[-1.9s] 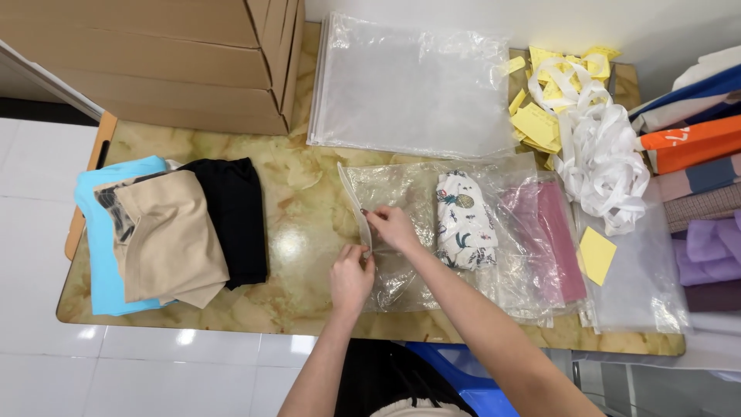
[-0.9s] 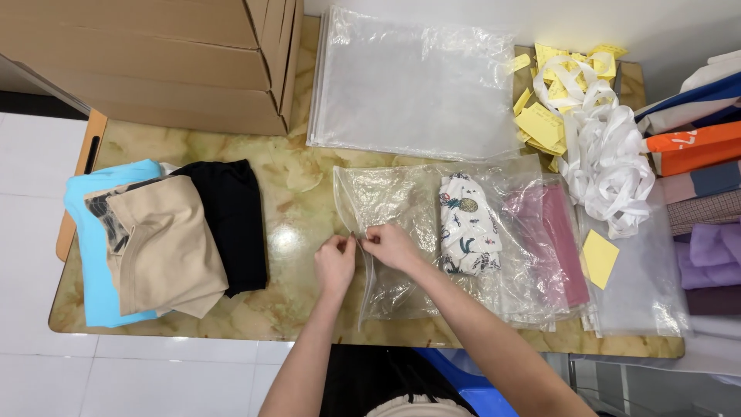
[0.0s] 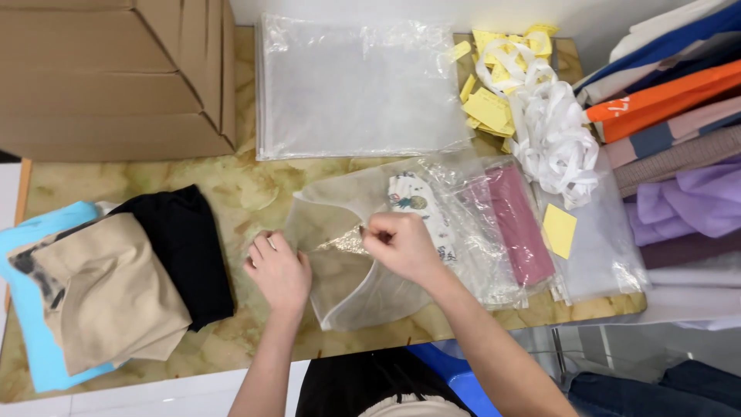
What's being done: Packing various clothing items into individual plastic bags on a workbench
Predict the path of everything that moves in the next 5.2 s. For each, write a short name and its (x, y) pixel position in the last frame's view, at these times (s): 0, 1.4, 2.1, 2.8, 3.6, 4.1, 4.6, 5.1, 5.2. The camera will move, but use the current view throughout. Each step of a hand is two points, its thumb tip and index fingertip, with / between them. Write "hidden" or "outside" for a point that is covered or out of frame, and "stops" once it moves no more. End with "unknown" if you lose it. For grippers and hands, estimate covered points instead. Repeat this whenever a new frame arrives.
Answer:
white pineapple-print garment: (417, 208) (400, 233) (215, 296) (215, 260) (239, 254) (240, 247) stops
clear plastic zip bag: (388, 237) (371, 257) (396, 254) (387, 261) (387, 261) (387, 261) (387, 261) (395, 259) (396, 260)
left hand: (296, 257)/(279, 239) (405, 227)/(387, 223) (217, 293)/(198, 284) (208, 269)/(174, 239) (227, 262)/(216, 237) (234, 266)/(227, 244) (276, 292)/(266, 284) (305, 300)/(300, 311) (308, 298)/(306, 312)
right hand: (362, 236)/(377, 248) (445, 232)/(454, 216) (437, 240)/(449, 220) (434, 242)/(448, 219) (435, 242)/(449, 219) (435, 242)/(449, 219) (444, 239)/(456, 219) (481, 234)/(493, 227) (481, 234)/(485, 232)

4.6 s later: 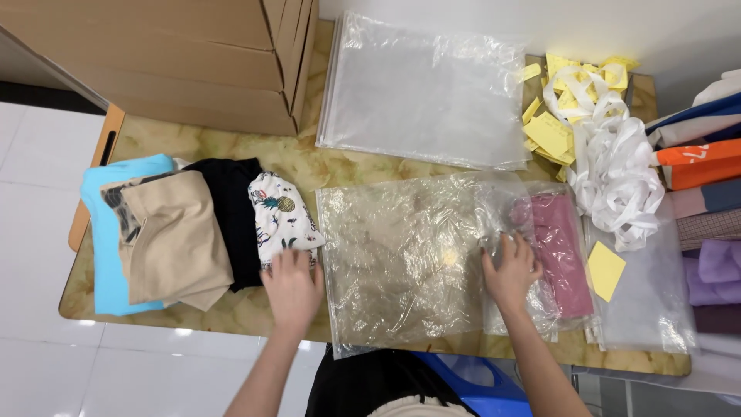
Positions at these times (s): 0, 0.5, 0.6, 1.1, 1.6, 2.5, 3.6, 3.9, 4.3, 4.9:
clear plastic zip bag: (419, 262) (431, 262) (432, 264) (472, 237) (438, 78) (431, 92) stops
clear plastic zip bag: (537, 257) (537, 257) (537, 257) (537, 257) (537, 257) (525, 251) (540, 249) (517, 258) (507, 258) (505, 255)
left hand: (316, 268)/(308, 259) (340, 282)/(333, 292) (343, 282)/(337, 294) (384, 219)/(368, 234) (349, 81)/(344, 92) (451, 226)/(451, 226) (505, 262)/(496, 271) (508, 257)/(494, 263) (481, 274)/(478, 272) (502, 261)/(471, 269)
right hand: (485, 253)/(501, 235) (524, 255)/(538, 250) (524, 254)/(528, 253) (597, 213)/(590, 219) (561, 88)/(566, 79) (524, 254)/(543, 238) (559, 285)/(549, 285) (572, 286)/(569, 275) (567, 290)/(585, 296) (549, 276)/(566, 276)

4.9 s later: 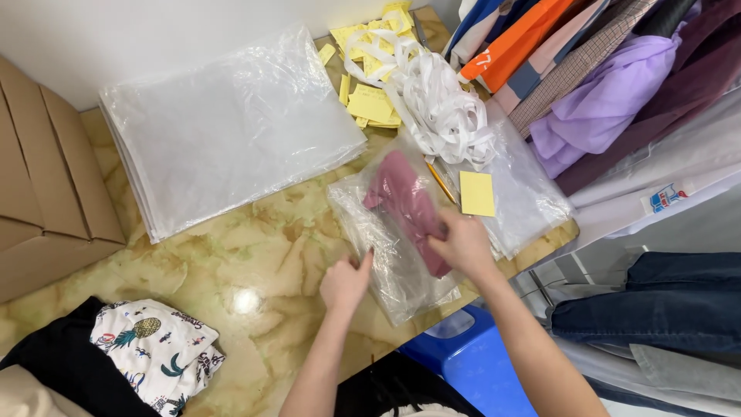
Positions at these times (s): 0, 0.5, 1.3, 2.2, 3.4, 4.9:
folded pink garment: (410, 211) (335, 248) (303, 296) (251, 303) (262, 272) (262, 272)
clear plastic zip bag: (394, 232) (368, 253) (335, 285) (314, 272) (314, 271) (320, 271)
left hand: (378, 252)/(363, 270) (345, 265)/(326, 259) (288, 304)/(278, 291) (240, 312)/(227, 298) (315, 274)/(310, 259) (365, 154)/(367, 150)
right hand: (421, 240)/(435, 231) (328, 317)/(325, 309) (382, 262)/(391, 261) (398, 230)/(398, 231) (391, 234)/(402, 216) (390, 234)/(392, 229)

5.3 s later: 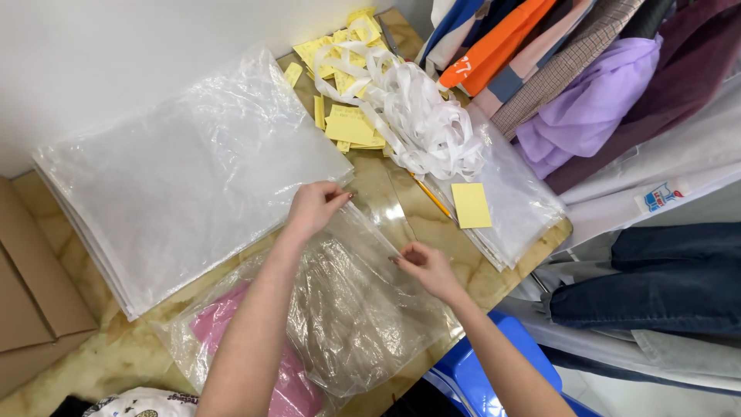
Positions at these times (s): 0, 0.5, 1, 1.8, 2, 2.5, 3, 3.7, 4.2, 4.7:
clear plastic zip bag: (313, 310) (311, 316) (311, 307) (315, 305) (313, 303) (296, 305) (305, 316) (322, 341) (325, 371) (341, 338)
left hand: (350, 201)/(346, 206) (352, 204)/(348, 208) (339, 185)/(334, 190) (327, 172)/(321, 182) (317, 183)/(302, 176) (398, 268)/(387, 276) (402, 294)/(395, 300) (429, 344)/(426, 355) (441, 377)/(432, 383) (237, 346)/(232, 337)
right hand: (396, 264)/(396, 257) (352, 215)/(350, 211) (373, 230)/(372, 233) (441, 303)/(442, 304) (420, 294)/(415, 266) (408, 293)/(401, 275) (425, 307)/(417, 304) (400, 298)/(400, 286) (308, 340)/(295, 332) (271, 330)/(285, 299)

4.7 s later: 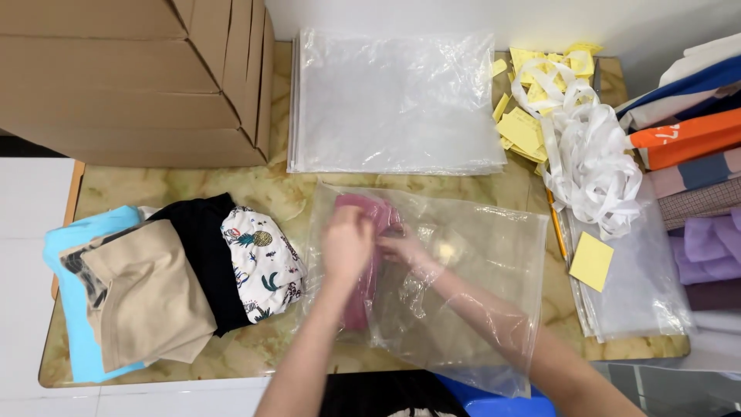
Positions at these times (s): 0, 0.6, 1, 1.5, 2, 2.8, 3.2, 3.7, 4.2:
folded pink garment: (365, 257) (353, 259) (414, 256) (598, 256) (537, 223) (237, 254) (213, 259) (206, 265) (206, 265)
clear plastic zip bag: (426, 278) (429, 282) (426, 272) (413, 258) (409, 262) (409, 262) (409, 262) (420, 263) (447, 269)
left hand: (366, 221)/(363, 214) (337, 234)/(332, 213) (349, 232)/(333, 215) (362, 230)/(332, 209) (414, 247)/(410, 220) (216, 292)/(182, 291) (236, 277)/(200, 256) (345, 302)/(312, 300) (329, 296)/(327, 300)
right hand: (374, 238)/(391, 226) (348, 240)/(366, 220) (423, 237)/(443, 218) (607, 252)/(650, 244) (567, 218)/(581, 204) (264, 242)/(276, 205) (473, 232)/(492, 219) (511, 277)/(527, 279) (552, 270)/(550, 278)

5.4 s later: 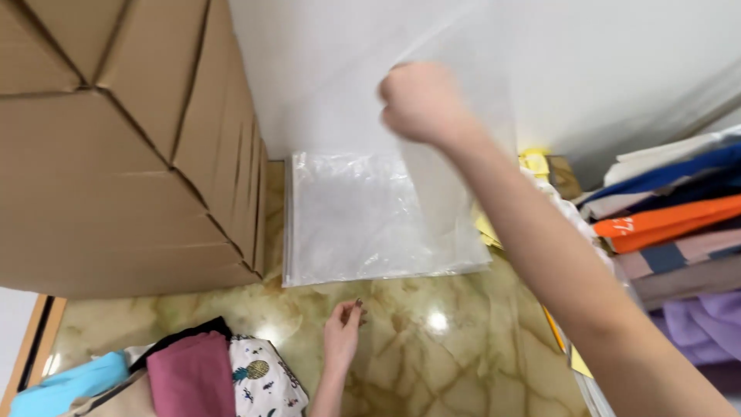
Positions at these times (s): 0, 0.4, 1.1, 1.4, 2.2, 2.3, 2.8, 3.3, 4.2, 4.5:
clear plastic zip bag: (457, 145) (361, 193) (363, 212) (381, 209) stops
left hand: (358, 305)/(361, 307) (292, 283)/(312, 280) (285, 272)/(291, 273) (311, 267)/(314, 269) (350, 242)/(329, 224) (349, 243)/(329, 222) (349, 242)/(330, 220) stops
right hand: (405, 112)/(403, 112) (273, 194)/(300, 205) (434, 229)/(446, 232) (465, 209)/(466, 211) (388, 229)/(398, 207) (399, 227)/(410, 208) (441, 201)/(458, 183) (406, 172)/(419, 154) (474, 172)/(477, 172) (466, 165)/(479, 174)

